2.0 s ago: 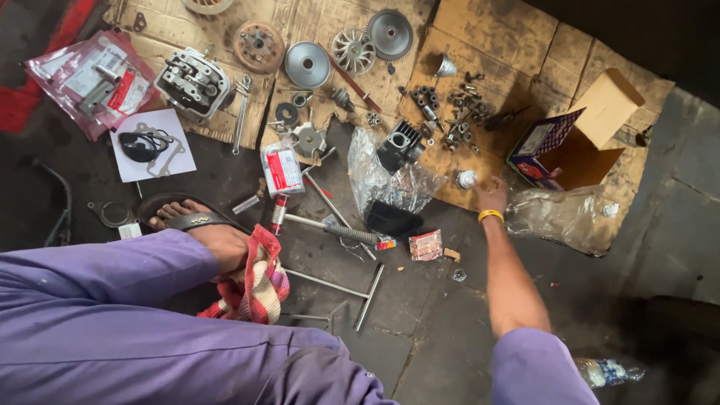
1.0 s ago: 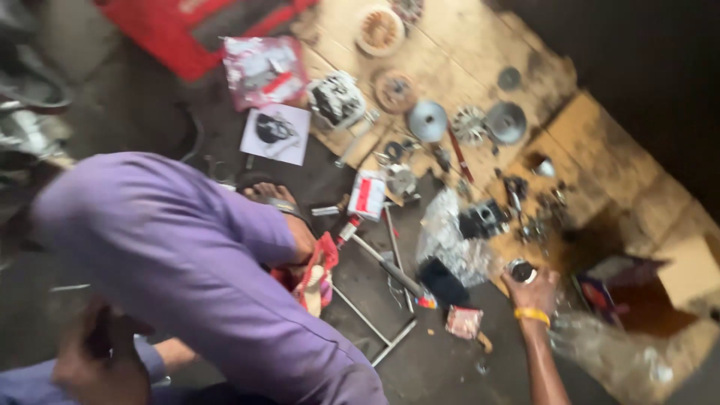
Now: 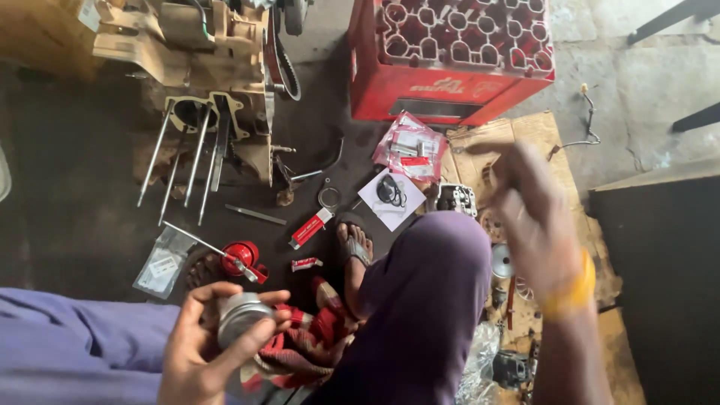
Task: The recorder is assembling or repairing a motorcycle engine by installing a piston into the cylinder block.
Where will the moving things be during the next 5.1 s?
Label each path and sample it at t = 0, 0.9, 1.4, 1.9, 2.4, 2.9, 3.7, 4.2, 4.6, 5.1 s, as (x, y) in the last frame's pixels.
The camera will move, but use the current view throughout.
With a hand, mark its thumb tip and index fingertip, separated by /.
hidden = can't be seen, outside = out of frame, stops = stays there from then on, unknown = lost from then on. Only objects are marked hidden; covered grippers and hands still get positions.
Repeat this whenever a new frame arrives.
silver piston: (244, 321) (228, 328) (161, 360) (160, 374) (144, 306) (191, 250) (185, 257) hidden hidden hidden
steel piston pin: (422, 149) (426, 162) (597, 177) hidden hidden hidden hidden (187, 247) (181, 197) (169, 84)
red oil can with long spout: (240, 259) (240, 259) (240, 259) (240, 259) (240, 259) (240, 259) (240, 259) (272, 254) (282, 304) (276, 370)
left hand: (263, 329)/(244, 291) (231, 337)/(225, 307) (155, 376)/(156, 329) (147, 381)/(152, 342) (132, 301)/(131, 282) (197, 241)/(191, 244) (230, 246)/(255, 255) (188, 246)/(194, 236) (130, 189)/(146, 184) (169, 72)/(182, 61)
right hand: (481, 194)/(464, 166) (425, 179)/(424, 171) (580, 188)/(576, 174) (323, 274)/(314, 273) (268, 303)/(259, 293) (275, 284)/(269, 266) (266, 261)/(266, 252) (287, 265)/(297, 246) (282, 268)/(282, 283) (333, 330)/(325, 338)

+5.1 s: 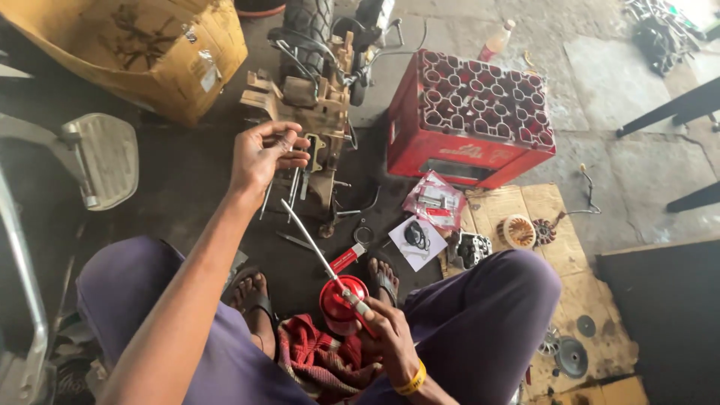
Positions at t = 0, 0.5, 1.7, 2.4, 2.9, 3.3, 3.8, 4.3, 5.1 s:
steel piston pin: (277, 139) (295, 144) (296, 143) (288, 137) (274, 201) (263, 251) (301, 241) (340, 230) (338, 229)
red oil can with long spout: (343, 304) (335, 254) (341, 255) (307, 293) (304, 280) stops
red and cream striped rag: (324, 358) (324, 358) (324, 358) (324, 358) (340, 357) (334, 363) stops
left hand: (293, 131)/(297, 127) (297, 135)/(308, 132) (301, 145)/(309, 139) (295, 138)/(298, 138) (258, 156)/(263, 152) (263, 241)/(266, 237) (221, 247)/(217, 242) (230, 282)/(209, 276) (234, 284)/(212, 273)
right hand: (365, 311)/(356, 321) (344, 274)/(343, 261) (358, 268)/(353, 255) (316, 293)/(312, 301) (322, 358)/(330, 341) (299, 275)/(293, 272) (306, 252)/(299, 241) (339, 235)/(338, 222) (339, 235)/(336, 223)

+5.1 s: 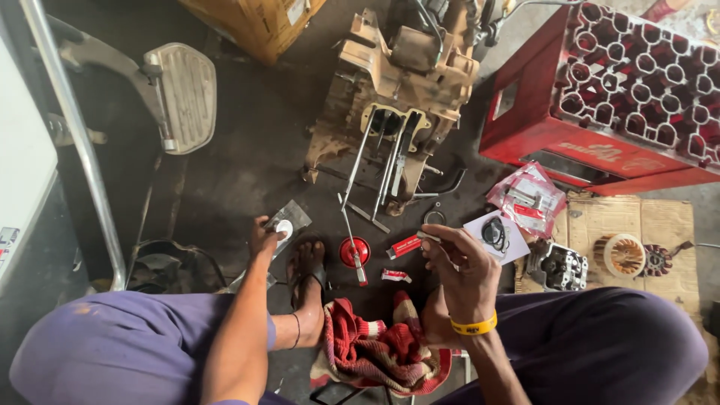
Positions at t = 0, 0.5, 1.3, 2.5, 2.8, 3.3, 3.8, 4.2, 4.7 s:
silver piston: (282, 230) (256, 197) (389, 342) (420, 375) (438, 395) outside (423, 390) outside outside
steel piston pin: (429, 236) (425, 259) (450, 362) (478, 376) (475, 366) (464, 381) (464, 376) outside outside
left hand: (288, 232)/(268, 217) (254, 212)/(246, 182) (385, 374)/(364, 285) (389, 363)/(378, 341) (403, 375)/(407, 362) (405, 387)/(396, 368) (403, 377)/(384, 346) outside/(390, 376) outside/(400, 324)
right hand: (428, 244)/(428, 228) (425, 269)/(426, 248) (450, 374)/(466, 357) (481, 381)/(489, 362) (489, 377)/(480, 362) (478, 399)/(474, 382) (478, 391)/(477, 384) outside outside

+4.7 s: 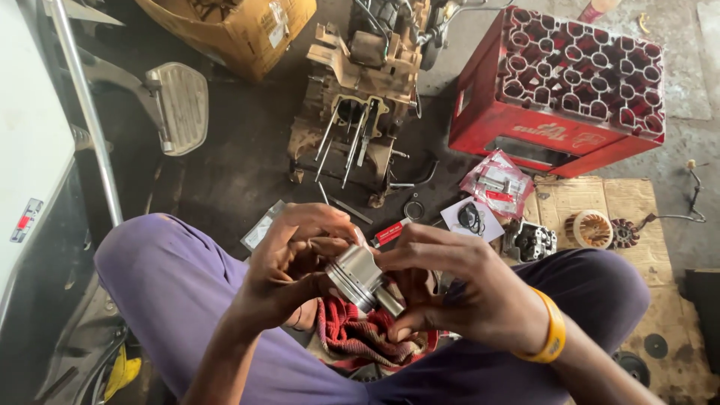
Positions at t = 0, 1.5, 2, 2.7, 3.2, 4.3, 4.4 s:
silver piston: (357, 278) (330, 186) (338, 178) (333, 166) (338, 161) (336, 144) (335, 141)
steel piston pin: (389, 301) (350, 194) (356, 184) (354, 173) (355, 170) (353, 153) (352, 151)
left hand: (331, 281)/(332, 213) (328, 203)/(305, 157) (335, 193)/(309, 146) (331, 182)/(314, 141) (335, 179)/(319, 140) (334, 157)/(319, 128) (331, 153)/(317, 126)
right hand: (397, 337)/(375, 264) (333, 209)/(340, 183) (339, 195)/(349, 173) (360, 178)/(359, 165) (384, 170)/(372, 163) (369, 155)/(357, 152) (368, 157)/(353, 149)

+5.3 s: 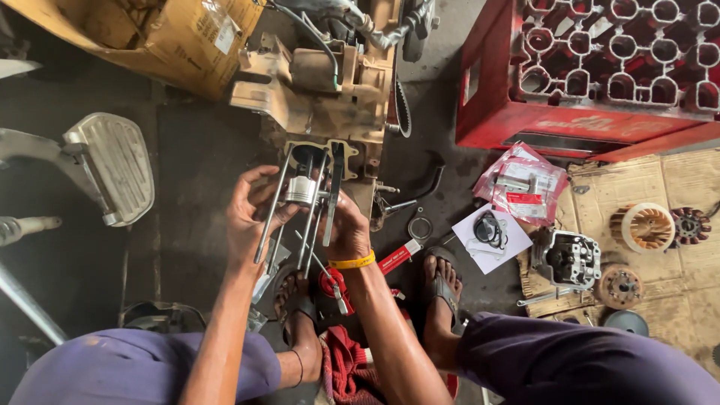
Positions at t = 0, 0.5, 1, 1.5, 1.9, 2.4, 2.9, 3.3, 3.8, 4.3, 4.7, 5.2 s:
silver piston: (300, 190) (305, 186) (306, 188) (304, 190) (307, 190) (311, 183) (311, 182) (309, 183) (309, 182) (312, 185) stops
left hand: (299, 207)/(275, 170) (302, 203)/(280, 166) (303, 203)/(283, 164) (305, 204)/(284, 163) (307, 202)/(285, 163) (310, 198)/(288, 163) (310, 196)/(293, 164) (311, 195)/(296, 168) (314, 194)/(304, 168) (316, 196)/(313, 171) stops
right hand: (340, 199)/(318, 175) (341, 197)/(318, 173) (346, 195)/(322, 177) (338, 191)/(317, 173) (325, 178)/(309, 175) (346, 181)/(321, 173) (347, 186)/(321, 174) (342, 190)/(319, 176) stops

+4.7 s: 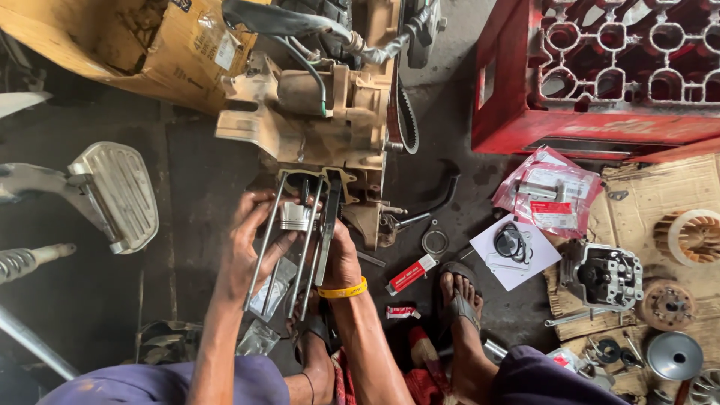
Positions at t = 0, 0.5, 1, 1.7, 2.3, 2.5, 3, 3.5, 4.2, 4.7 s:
silver piston: (296, 217) (297, 216) (297, 218) (295, 226) (293, 223) (291, 225) (288, 248) (272, 297) outside outside
left hand: (298, 234)/(293, 203) (297, 233)/(290, 205) (296, 234)/(289, 206) (295, 239)/(288, 212) (292, 245)/(285, 216) (291, 245)/(281, 217) (287, 272)/(280, 240) (262, 326)/(267, 290) outside outside
right hand: (332, 217)/(310, 201) (332, 220)/(308, 208) (329, 221)/(309, 208) (322, 221)/(307, 204) (324, 220)/(312, 210) (327, 221)/(323, 218) (345, 203)/(339, 197) (360, 207)/(351, 200) outside outside

